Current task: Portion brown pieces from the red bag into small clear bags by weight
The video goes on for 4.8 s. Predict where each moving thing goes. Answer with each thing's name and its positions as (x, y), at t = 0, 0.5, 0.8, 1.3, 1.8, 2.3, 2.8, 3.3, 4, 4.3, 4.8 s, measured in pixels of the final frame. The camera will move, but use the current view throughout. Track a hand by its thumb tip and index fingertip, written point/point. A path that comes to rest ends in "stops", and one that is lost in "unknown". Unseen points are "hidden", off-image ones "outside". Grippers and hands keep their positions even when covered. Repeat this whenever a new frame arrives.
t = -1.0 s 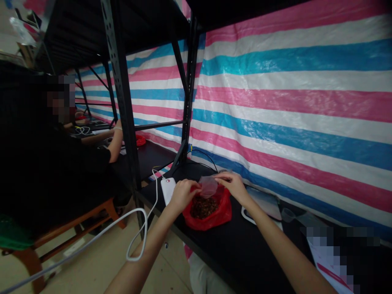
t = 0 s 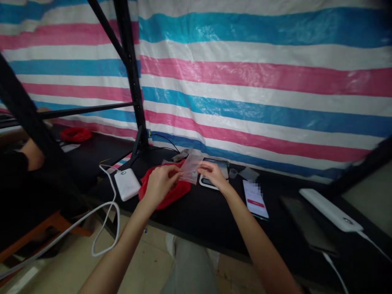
small clear zip bag: (192, 166) (224, 164) (222, 163) (225, 166) (214, 176) (214, 177) (213, 170) (219, 167) (219, 168) (221, 164) (221, 163)
left hand: (182, 172)/(181, 174) (217, 168)/(214, 169) (218, 166)/(215, 166) (219, 169)/(217, 169) (218, 166)/(216, 163) (217, 166)/(215, 165) (204, 157)/(202, 154) (216, 169)/(215, 171) stops
right hand: (198, 169)/(194, 163) (222, 172)/(219, 169) (228, 168)/(227, 168) (225, 170)/(223, 168) (215, 178)/(214, 178) (216, 175)/(214, 175) (219, 173)/(217, 174) (222, 173)/(220, 175) (223, 175)/(221, 177) (224, 174)/(221, 176) (224, 174)/(224, 174)

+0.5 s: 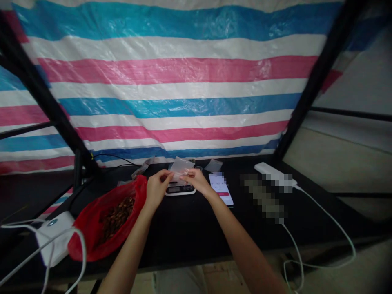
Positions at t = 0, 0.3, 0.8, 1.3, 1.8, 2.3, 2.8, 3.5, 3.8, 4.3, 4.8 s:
small clear zip bag: (180, 168) (181, 166) (184, 168) (174, 184) (174, 184) (173, 176) (179, 172) (180, 172) (181, 167) (180, 166) (183, 169)
left hand: (174, 174)/(173, 176) (177, 171)/(176, 171) (179, 174)/(178, 174) (175, 171)/(175, 168) (175, 171)/(174, 171) (158, 167)/(158, 162) (176, 174)/(177, 176) (176, 178)/(177, 181) (175, 175)/(175, 178) (178, 177)/(177, 179) (180, 178)/(180, 182)
right hand: (180, 177)/(179, 174) (189, 169)/(188, 169) (186, 173)/(185, 170) (177, 184)/(177, 184) (178, 180)/(176, 181) (180, 179)/(179, 179) (183, 177)/(183, 179) (186, 178)/(185, 180) (186, 177)/(185, 179) (187, 176)/(187, 176) (184, 179)/(185, 180)

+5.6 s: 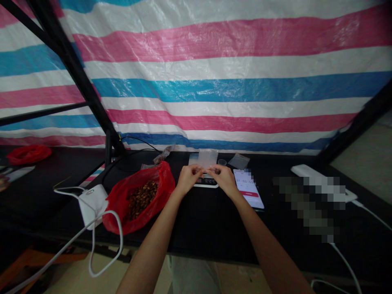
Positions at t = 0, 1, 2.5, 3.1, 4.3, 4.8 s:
small clear zip bag: (208, 160) (225, 145) (239, 160) stops
small clear zip bag: (160, 158) (160, 158) (163, 158) (167, 158) (218, 157) (216, 163)
left hand: (205, 171)/(205, 173) (197, 161)/(201, 167) (177, 162)/(173, 155) (174, 164)/(174, 165) (214, 162)/(211, 161) (213, 163)/(207, 167)
right hand: (207, 171)/(208, 170) (230, 155)/(229, 156) (208, 169)/(203, 171) (209, 169)/(203, 172) (217, 158)/(219, 148) (213, 160)/(212, 160)

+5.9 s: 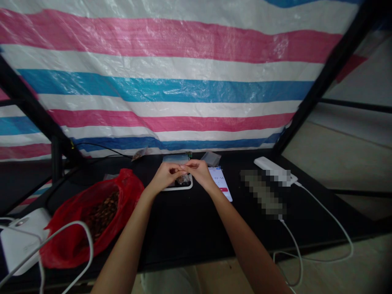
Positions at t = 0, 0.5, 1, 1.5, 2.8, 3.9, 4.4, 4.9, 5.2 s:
small clear zip bag: (182, 176) (181, 173) (180, 171) (180, 173) (84, 201) (73, 204) (72, 204) (64, 206) (63, 202)
left hand: (186, 173)/(182, 176) (181, 166)/(177, 173) (177, 164)/(175, 167) (183, 167)/(185, 167) (58, 199)/(72, 196) (69, 202)/(69, 194) (65, 201)/(69, 200) (57, 209)/(61, 197) (54, 208)/(61, 191)
right hand: (181, 168)/(182, 169) (183, 166)/(185, 169) (184, 168)/(186, 170) (181, 167)/(184, 173) (104, 199)/(106, 185) (91, 196)/(76, 188) (86, 195)/(79, 188) (79, 187)/(82, 185) (80, 183)/(81, 182)

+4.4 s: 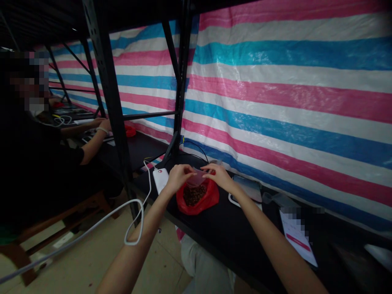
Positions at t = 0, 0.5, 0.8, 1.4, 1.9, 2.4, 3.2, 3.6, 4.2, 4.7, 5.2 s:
small clear zip bag: (196, 177) (195, 176) (200, 174) (229, 177) (245, 179) (250, 188) (254, 181) (257, 181) (258, 182) (256, 182) (253, 184)
left hand: (196, 174)/(195, 174) (195, 176)/(194, 171) (200, 175)/(199, 168) (226, 189)/(224, 186) (249, 190)/(242, 187) (247, 193)/(242, 193) (248, 190)/(245, 190) (249, 189)/(246, 190) (250, 187)/(247, 188) (250, 188)/(247, 191) (253, 194)/(250, 198)
right hand: (203, 176)/(200, 170) (205, 170)/(203, 169) (210, 169)/(208, 168) (234, 182)/(232, 171) (253, 192)/(250, 192) (260, 195)/(258, 195) (263, 195)/(260, 194) (262, 194)/(260, 197) (262, 194)/(260, 198) (257, 195)/(257, 199) (257, 197)/(256, 198)

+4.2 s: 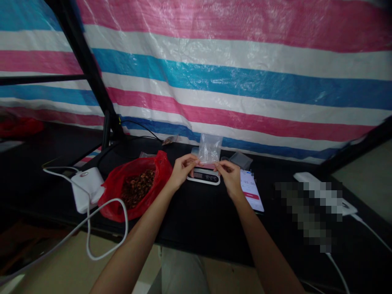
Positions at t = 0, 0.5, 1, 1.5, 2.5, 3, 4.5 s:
small clear zip bag: (209, 151) (208, 152) (206, 155) (207, 159) (203, 158) (206, 154) (241, 160)
left hand: (201, 160)/(199, 162) (201, 162)/(200, 164) (206, 167)/(205, 170) (206, 168)/(204, 175) (205, 166)/(203, 171) (208, 170)/(207, 170) (174, 151)/(177, 154)
right hand: (214, 164)/(214, 168) (210, 166)/(211, 171) (211, 167)/(211, 168) (208, 169)/(207, 171) (211, 165)/(209, 167) (222, 162)/(221, 164) (172, 136)/(175, 139)

